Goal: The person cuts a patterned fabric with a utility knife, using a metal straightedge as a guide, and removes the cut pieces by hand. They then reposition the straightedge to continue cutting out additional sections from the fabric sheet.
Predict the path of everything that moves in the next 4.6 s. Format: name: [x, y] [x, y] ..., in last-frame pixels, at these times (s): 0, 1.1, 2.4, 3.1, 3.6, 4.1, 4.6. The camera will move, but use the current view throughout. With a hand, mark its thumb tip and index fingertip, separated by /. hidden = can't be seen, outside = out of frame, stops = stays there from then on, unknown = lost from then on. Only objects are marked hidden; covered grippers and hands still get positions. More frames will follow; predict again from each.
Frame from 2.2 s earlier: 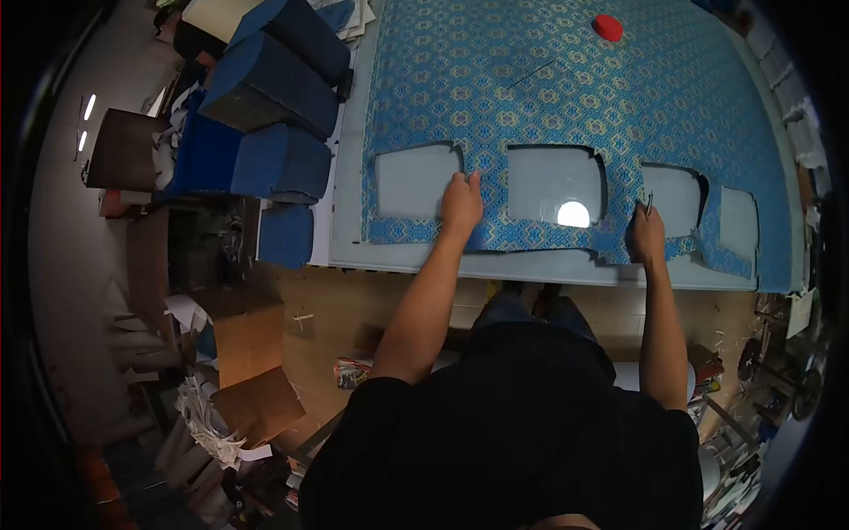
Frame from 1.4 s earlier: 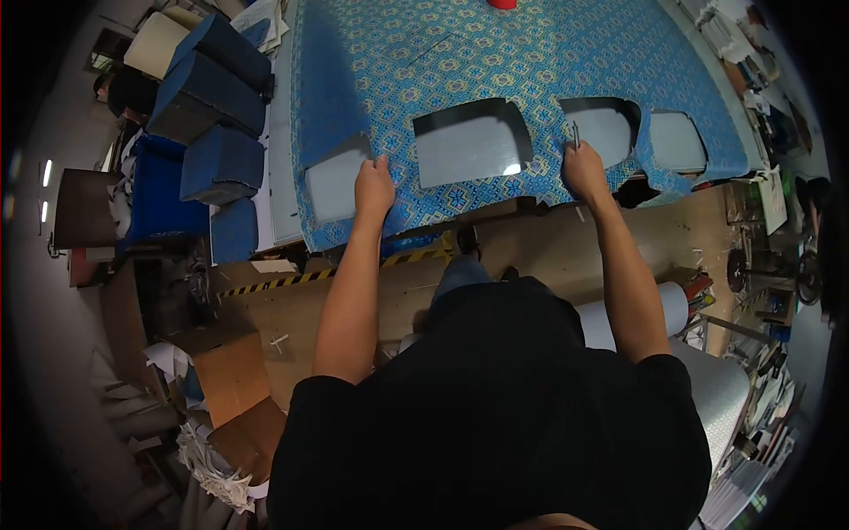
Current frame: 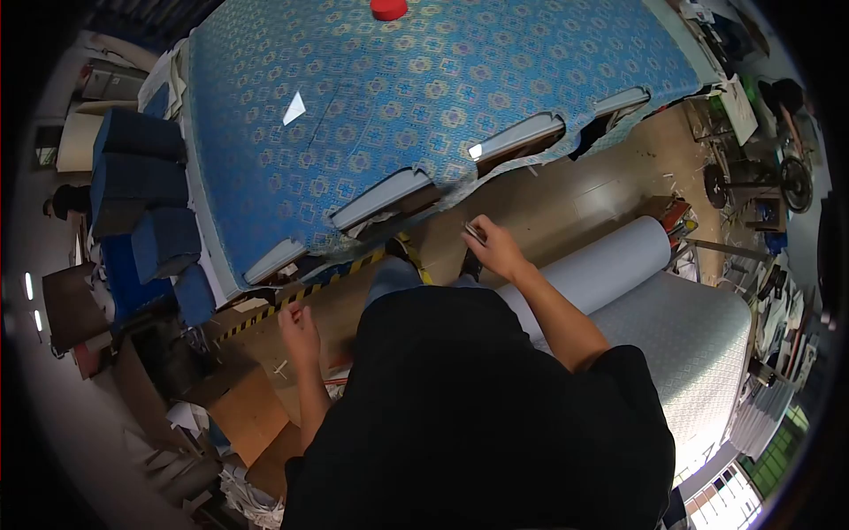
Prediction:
grey utility knife: [474, 235] [364, 117] [292, 153] [263, 165] stops
clear acrylic cutting template: [300, 119] [307, 123] [230, 208] [220, 207] stops
left hand: [306, 308]/[299, 305] [232, 240]/[221, 224] [227, 237]/[221, 218] [222, 226]/[212, 207] [220, 223]/[213, 206] unknown
right hand: [468, 235]/[476, 231] [350, 122]/[374, 106] [294, 165]/[296, 159] [266, 206]/[266, 188] stops

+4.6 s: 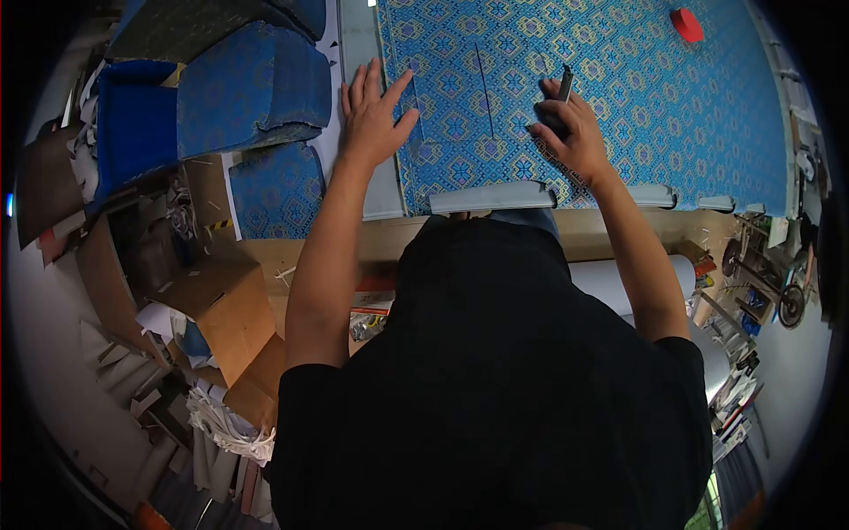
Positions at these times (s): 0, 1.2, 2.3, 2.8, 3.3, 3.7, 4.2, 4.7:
grey utility knife: [565, 85] [573, 111] stops
clear acrylic cutting template: [484, 90] [487, 107] stops
right hand: [540, 127]/[543, 106] [542, 145]/[548, 119] [530, 156]/[545, 117] stops

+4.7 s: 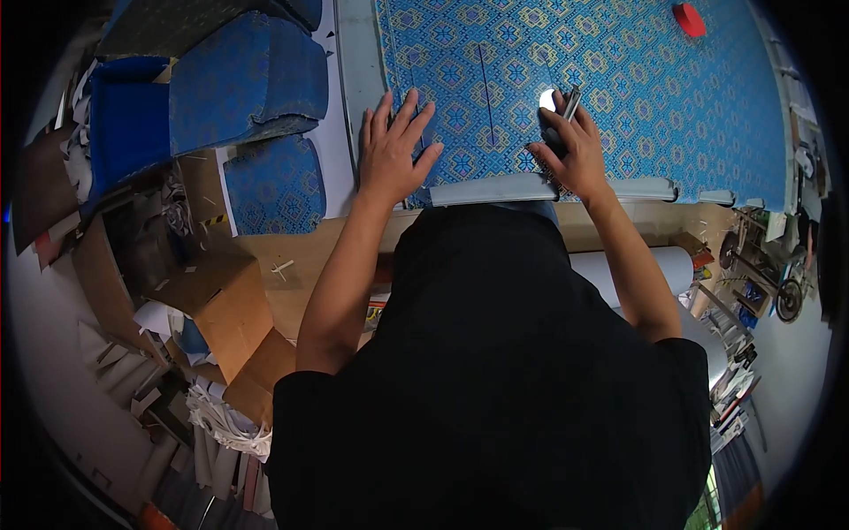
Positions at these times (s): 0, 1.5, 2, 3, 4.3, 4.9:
grey utility knife: [572, 105] [571, 105] hidden hidden [573, 152] [566, 150]

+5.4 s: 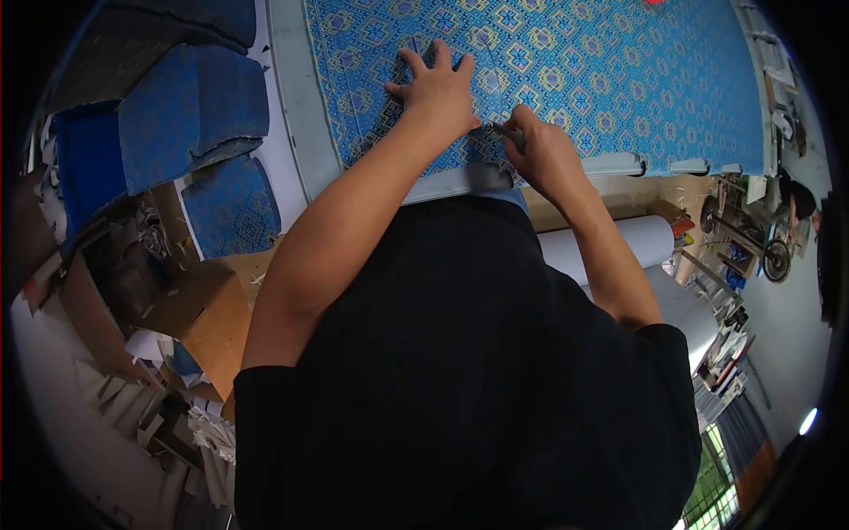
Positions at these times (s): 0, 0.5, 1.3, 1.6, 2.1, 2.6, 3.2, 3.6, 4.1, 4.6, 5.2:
grey utility knife: [509, 134] [510, 138] [515, 126] [515, 121] [512, 122] [520, 122] [497, 44] [487, 40] [483, 34] [495, 27] [496, 15]
right hand: [506, 140]/[513, 128] [503, 142]/[515, 136] [511, 128]/[520, 121] [511, 127]/[518, 115] [510, 124]/[513, 115] [515, 129]/[520, 118] [486, 43]/[501, 36] [477, 41]/[495, 36] [471, 32]/[490, 29] [485, 29]/[500, 21] [497, 28]/[490, 20]

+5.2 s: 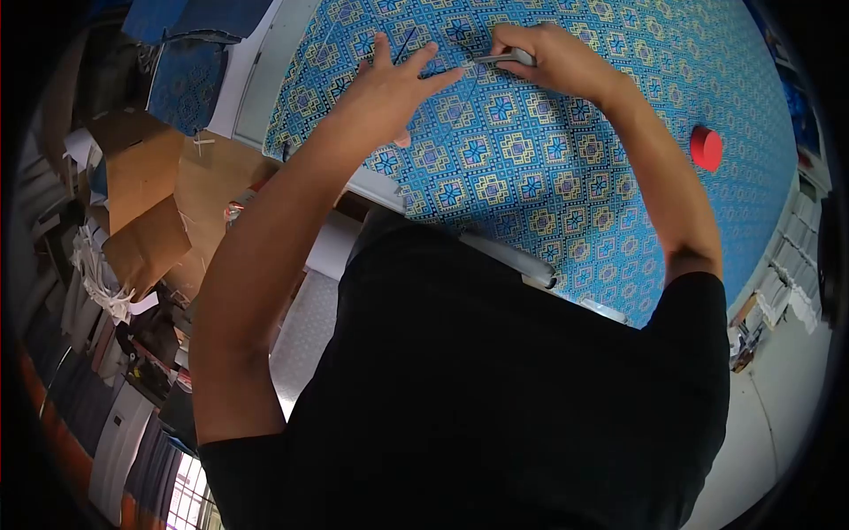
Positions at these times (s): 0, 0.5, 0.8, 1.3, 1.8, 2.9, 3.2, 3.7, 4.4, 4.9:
grey utility knife: [508, 57] [494, 57] [498, 61] [519, 68] [477, 169] [435, 175] [436, 173] [452, 166] [495, 68] [507, 74]
left hand: [388, 124]/[456, 70] [390, 126]/[455, 72] [390, 124]/[456, 72] [392, 127]/[458, 72] [407, 132]/[463, 71] [431, 135]/[468, 72] [432, 134]/[468, 73] [433, 135]/[469, 73] [433, 131]/[467, 74] [427, 124]/[456, 66]
right hand: [498, 69]/[497, 57] [494, 67]/[489, 55] [488, 69]/[485, 57] [508, 77]/[512, 64] [462, 164]/[480, 163] [425, 168]/[444, 176] [429, 164]/[448, 174] [443, 157]/[464, 162] [476, 77]/[494, 72] [490, 76]/[506, 67]

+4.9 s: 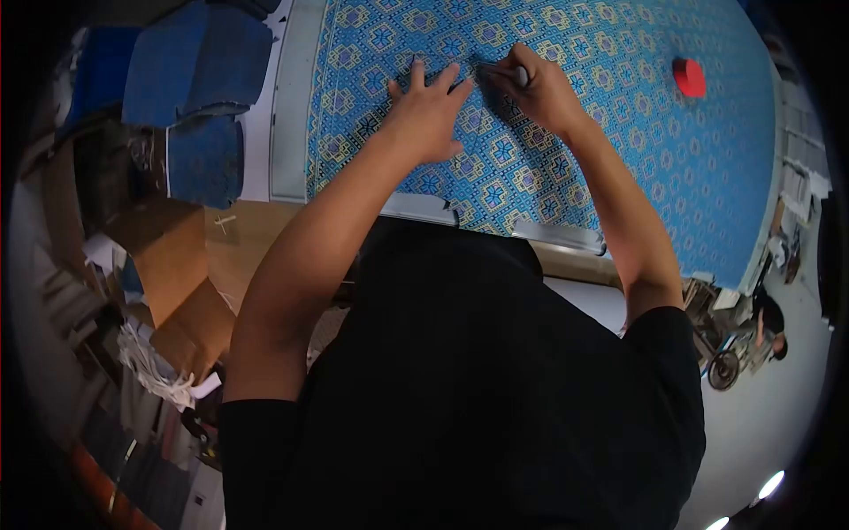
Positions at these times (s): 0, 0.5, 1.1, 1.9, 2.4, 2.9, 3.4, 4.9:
grey utility knife: [508, 73] [493, 57] [485, 54] [353, 41] [335, 34] [481, 134] [469, 170] [470, 171]
left hand: [453, 138]/[461, 79] [433, 117]/[417, 62] [430, 121]/[408, 61] [429, 119]/[403, 61] [432, 120]/[400, 62] unknown
right hand: [494, 80]/[505, 67] [486, 64]/[490, 49] [477, 63]/[477, 45] [361, 36]/[359, 26] [339, 29]/[339, 17] [477, 149]/[473, 132] [471, 175]/[462, 168] [467, 176]/[463, 167]

